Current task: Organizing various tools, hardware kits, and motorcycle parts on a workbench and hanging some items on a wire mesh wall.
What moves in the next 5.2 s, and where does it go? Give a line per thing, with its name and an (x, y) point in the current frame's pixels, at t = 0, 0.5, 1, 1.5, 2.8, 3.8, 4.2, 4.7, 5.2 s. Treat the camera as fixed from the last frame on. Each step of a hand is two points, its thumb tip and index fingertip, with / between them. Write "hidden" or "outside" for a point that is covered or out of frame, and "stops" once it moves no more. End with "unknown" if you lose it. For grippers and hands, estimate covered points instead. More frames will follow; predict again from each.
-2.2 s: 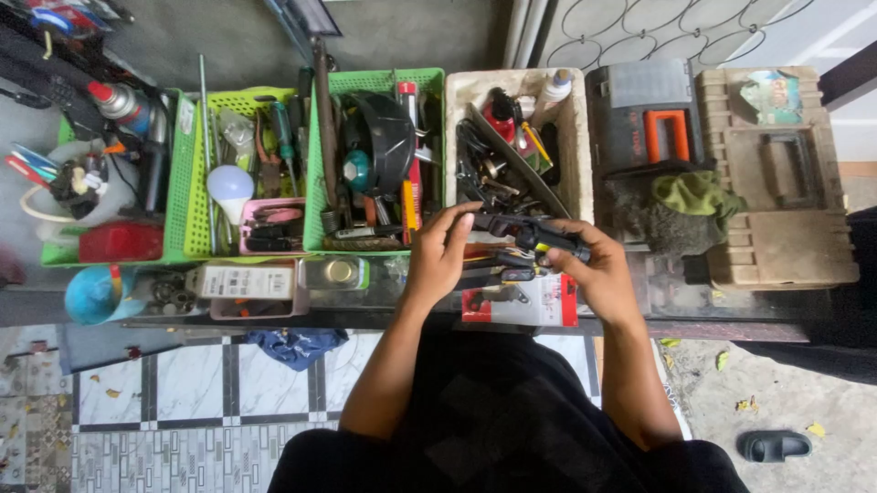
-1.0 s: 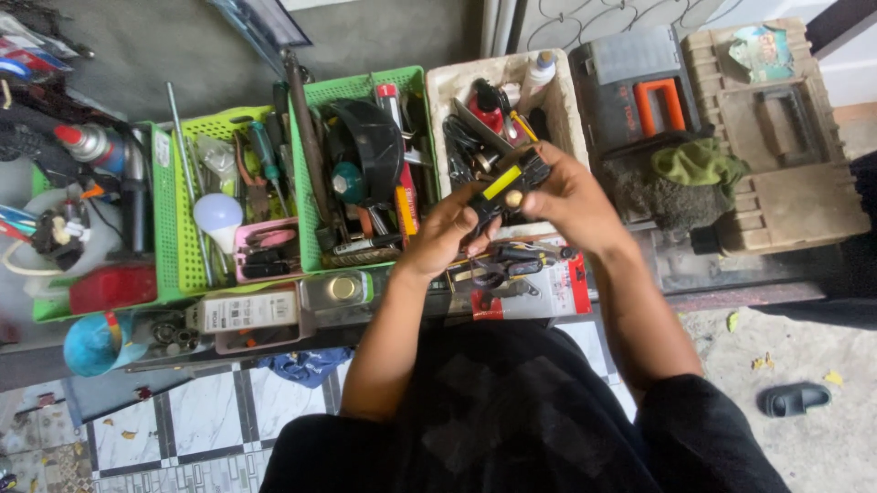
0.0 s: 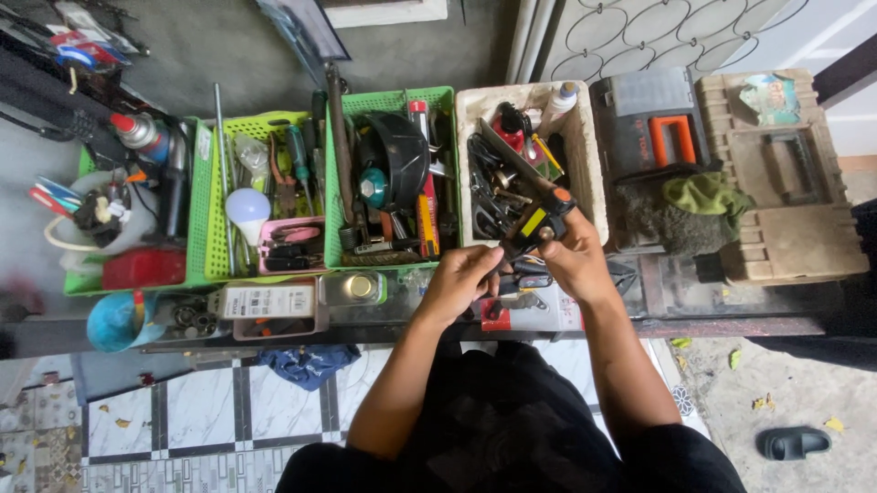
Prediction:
black and red headlamp: (532, 227) (493, 260) (495, 244) (513, 233) (504, 239) (620, 279) (630, 277) (624, 277) (637, 283)
yellow carded tool pack: hidden hidden hidden hidden hidden (487, 280) (490, 285) (497, 287) (510, 273)
black-handled tool with yellow band: hidden hidden hidden hidden hidden (569, 278) (588, 274) (589, 272) (591, 266)
left hand: (497, 254)/(504, 270) (465, 248)/(490, 271) (457, 249)/(487, 267) (479, 245)/(495, 255) (482, 264)/(470, 235) (548, 290)/(545, 259) (548, 295)/(544, 269) (553, 289)/(553, 285) (565, 279)/(564, 273)
right hand: (545, 247)/(536, 185) (508, 291)/(500, 218) (505, 269)/(504, 205) (525, 233)/(514, 220) (533, 233)/(530, 206) (645, 289)/(659, 270) (658, 286)/(675, 271) (646, 282)/(662, 263) (573, 290)/(576, 267)

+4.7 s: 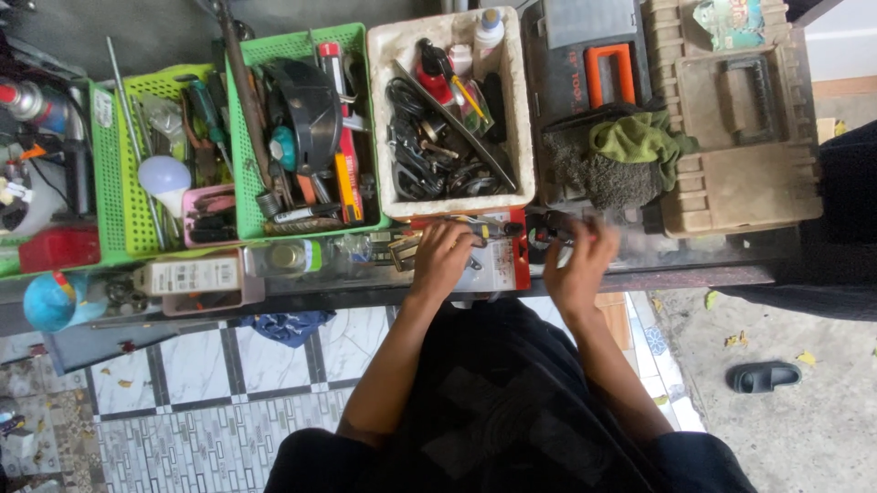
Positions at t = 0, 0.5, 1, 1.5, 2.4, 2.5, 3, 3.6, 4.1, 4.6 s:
yellow carded tool pack: (411, 246) (410, 236) (451, 242) (448, 245) (444, 242) (442, 242) (420, 241) stops
black-handled tool with yellow band: (491, 230) (480, 229) (485, 223) (474, 226) (470, 220) (466, 220) (474, 224) (472, 230) (482, 235) (470, 236)
left hand: (475, 245)/(474, 241) (470, 237)/(469, 231) (458, 236)/(459, 219) (454, 262)/(449, 217) (444, 269)/(443, 223) (434, 269)/(431, 223) (383, 270)/(389, 226) (370, 260)/(382, 237) (370, 246)/(372, 232) (377, 242)/(370, 230)
right hand: (560, 235)/(571, 216) (488, 246)/(489, 222) (515, 226)/(516, 211) (508, 232)/(520, 203) (476, 232)/(483, 213) (462, 237)/(466, 218) (430, 263)/(424, 231) (434, 245)/(434, 219) (443, 242)/(437, 220) (419, 244)/(415, 225)

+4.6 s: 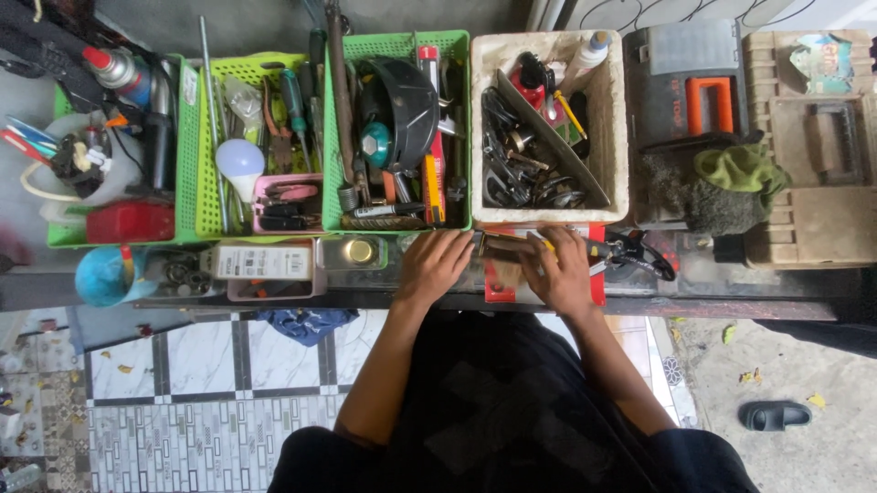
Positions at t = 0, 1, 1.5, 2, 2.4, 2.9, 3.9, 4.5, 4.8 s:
left hand: (471, 246)/(467, 234) (417, 108)/(403, 72) outside outside outside outside outside outside outside
right hand: (524, 253)/(531, 233) (442, 119)/(441, 66) outside outside outside outside outside outside outside

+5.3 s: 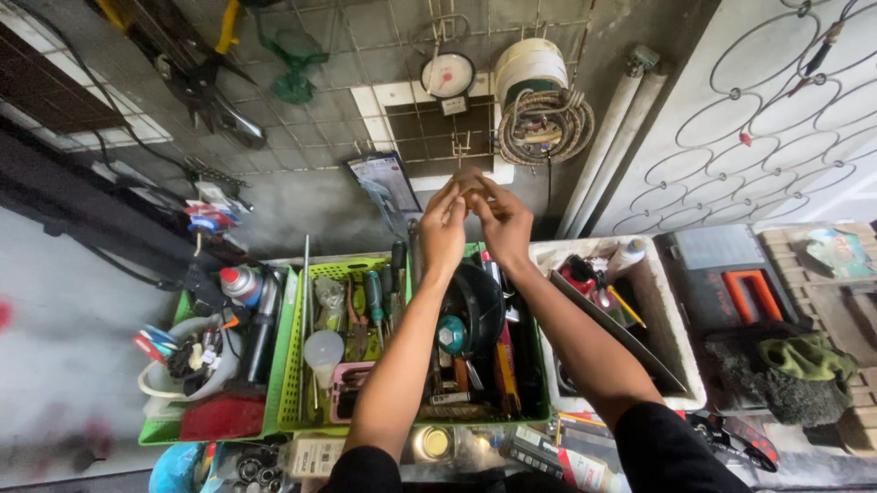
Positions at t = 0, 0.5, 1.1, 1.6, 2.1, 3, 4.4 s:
small round brown part: (470, 186) (528, 196) (546, 179) (548, 169) (547, 176) (549, 192) hidden
yellow carded tool pack: (586, 435) (586, 435) (586, 435) (586, 435) (586, 435) (586, 435) (617, 437)
black, red and white parts box: (554, 457) (554, 457) (554, 457) (554, 457) (554, 457) (554, 457) (538, 440)
left hand: (460, 200)/(457, 183) (517, 206)/(513, 183) (531, 183)/(526, 159) (530, 173)/(536, 158) (532, 183)/(531, 151) (543, 332)/(539, 306) (618, 467)/(616, 424)
right hand: (474, 197)/(479, 174) (539, 204)/(542, 183) (553, 181)/(551, 158) (552, 169)/(546, 164) (553, 175)/(552, 156) (580, 344)/(585, 308) (648, 471)/(651, 436)

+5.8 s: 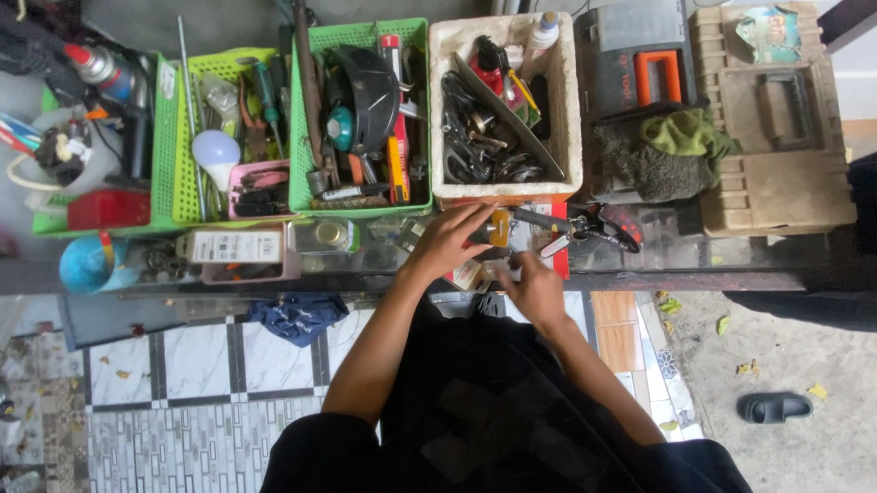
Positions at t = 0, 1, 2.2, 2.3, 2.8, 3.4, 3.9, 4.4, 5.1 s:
red and white brake pad package: (534, 248) (503, 238) (527, 246) (532, 246) (554, 248) (572, 249) (570, 255) (539, 256) (423, 226)
yellow carded tool pack: (485, 229) (469, 243) (461, 230) (463, 231) (454, 232) (449, 233) stops
black, red and white parts box: (436, 252) (428, 243) (436, 239) (436, 239) (433, 243) (431, 243) (432, 243) (418, 244) (418, 244)
left hand: (491, 250)/(496, 205) (466, 262)/(482, 226) (490, 283)/(497, 243) (491, 283)/(495, 242) (485, 282)/(486, 239) (492, 272)/(484, 236) (493, 272)/(490, 239) (433, 228)/(471, 242) (401, 235)/(408, 241)
right hand: (496, 271)/(513, 265) (552, 251)/(580, 252) (539, 258)/(532, 250) (543, 260)/(535, 250) (575, 262)/(567, 252) (612, 262)/(593, 260) (611, 268)/(595, 257) (579, 266)/(573, 241) (459, 212)/(453, 207)

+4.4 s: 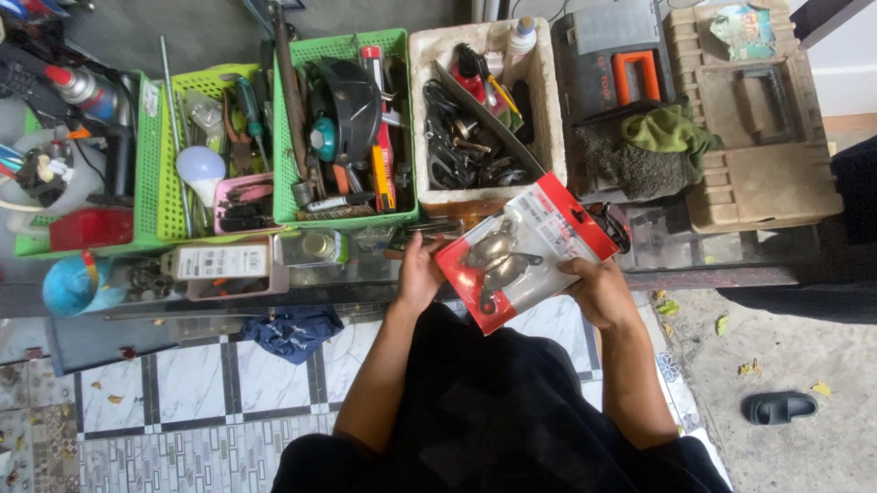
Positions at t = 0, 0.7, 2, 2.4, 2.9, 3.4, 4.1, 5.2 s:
red and white brake pad package: (523, 253) (427, 219) (281, 19) outside outside outside outside outside
left hand: (419, 232)/(458, 244) (385, 240)/(393, 246) (258, 49)/(246, 51) outside outside outside outside outside
right hand: (566, 263)/(559, 238) (442, 213)/(436, 209) (285, 39)/(293, 27) outside outside outside outside outside

